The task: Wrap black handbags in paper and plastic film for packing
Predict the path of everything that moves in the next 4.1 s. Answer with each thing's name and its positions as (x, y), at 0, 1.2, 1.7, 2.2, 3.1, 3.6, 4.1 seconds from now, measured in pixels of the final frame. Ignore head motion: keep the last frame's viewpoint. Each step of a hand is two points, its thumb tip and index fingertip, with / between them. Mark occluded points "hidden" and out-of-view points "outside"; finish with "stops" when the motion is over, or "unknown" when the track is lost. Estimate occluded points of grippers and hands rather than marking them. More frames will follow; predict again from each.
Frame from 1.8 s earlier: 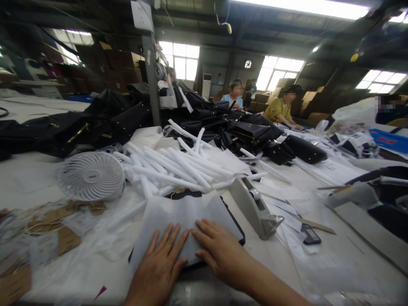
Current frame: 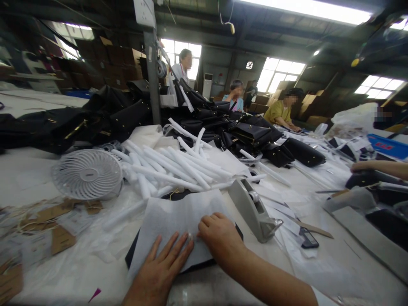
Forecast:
black handbag with gold clasp: (184, 232) (182, 235) (182, 234) (185, 234) hidden hidden (194, 246)
white wrapping sheet: (182, 228) (181, 233) (180, 231) (182, 231) hidden hidden (191, 242)
left hand: (165, 262)/(192, 246) (167, 261)/(191, 248) (182, 263)/(192, 245) (176, 247)/(189, 244) unknown
right hand: (198, 235)/(198, 234) (199, 248)/(191, 238) (199, 241)/(189, 231) (196, 247)/(188, 231) unknown

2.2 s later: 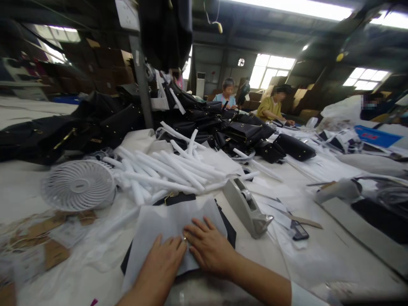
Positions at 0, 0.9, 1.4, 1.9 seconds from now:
black handbag with gold clasp: (178, 238) hidden hidden (188, 249)
white wrapping sheet: (175, 235) hidden hidden (185, 246)

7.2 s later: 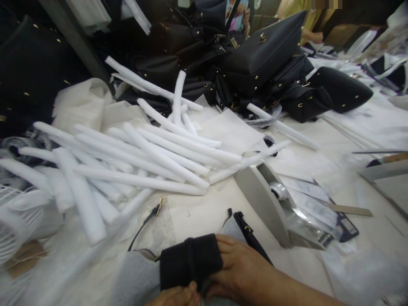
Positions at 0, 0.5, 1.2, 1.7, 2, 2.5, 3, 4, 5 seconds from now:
black handbag with gold clasp: (194, 276) (194, 294) outside outside outside outside outside outside outside
white wrapping sheet: (150, 276) (188, 304) outside outside outside outside outside outside outside
right hand: (205, 302)/(206, 280) (209, 305)/(202, 280) outside outside outside outside/(191, 301) (200, 300)/(195, 295) outside/(198, 303) outside/(207, 304)

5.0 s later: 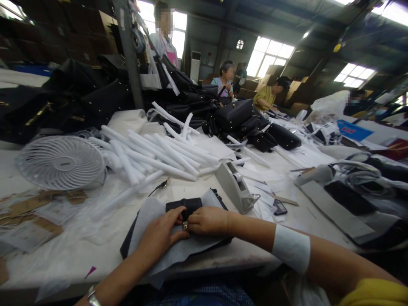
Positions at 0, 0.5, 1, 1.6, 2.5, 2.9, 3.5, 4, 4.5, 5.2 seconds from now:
left hand: (184, 231)/(186, 210) (184, 232)/(186, 214) (184, 232)/(186, 214) (186, 232)/(187, 229) outside outside (199, 287)/(200, 296) (181, 249)/(185, 232) (180, 245)/(187, 229) (171, 250)/(189, 235)
right hand: (190, 230)/(191, 230) (192, 226)/(187, 224) (188, 230)/(187, 229) (193, 224)/(188, 225) (190, 239)/(188, 234) (189, 241)/(188, 237) (191, 240)/(189, 235) (191, 236)/(187, 227) (187, 233)/(183, 223) (188, 224)/(185, 226)

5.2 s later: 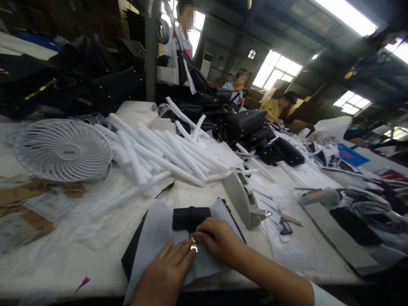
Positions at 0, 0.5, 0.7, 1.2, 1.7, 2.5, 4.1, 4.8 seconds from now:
black handbag with gold clasp: (187, 241) (185, 241) (185, 242) (185, 242) (190, 240) (196, 235) hidden (201, 248)
white wrapping sheet: (182, 243) (180, 245) (180, 246) (180, 244) (188, 240) (194, 234) hidden (205, 234)
white foam tube: hidden hidden hidden hidden hidden hidden (214, 151) (200, 298)
left hand: (178, 264)/(198, 249) (180, 263)/(197, 252) (180, 263)/(196, 255) (182, 262)/(197, 253) (188, 275)/(199, 253) (166, 256)/(191, 242) unknown
right hand: (198, 237)/(194, 239) (192, 243)/(197, 242) (190, 245)/(201, 246) (194, 244)/(195, 244) (214, 281)/(206, 244) (210, 279)/(208, 242) (219, 161)/(221, 156) (245, 298)/(231, 284)

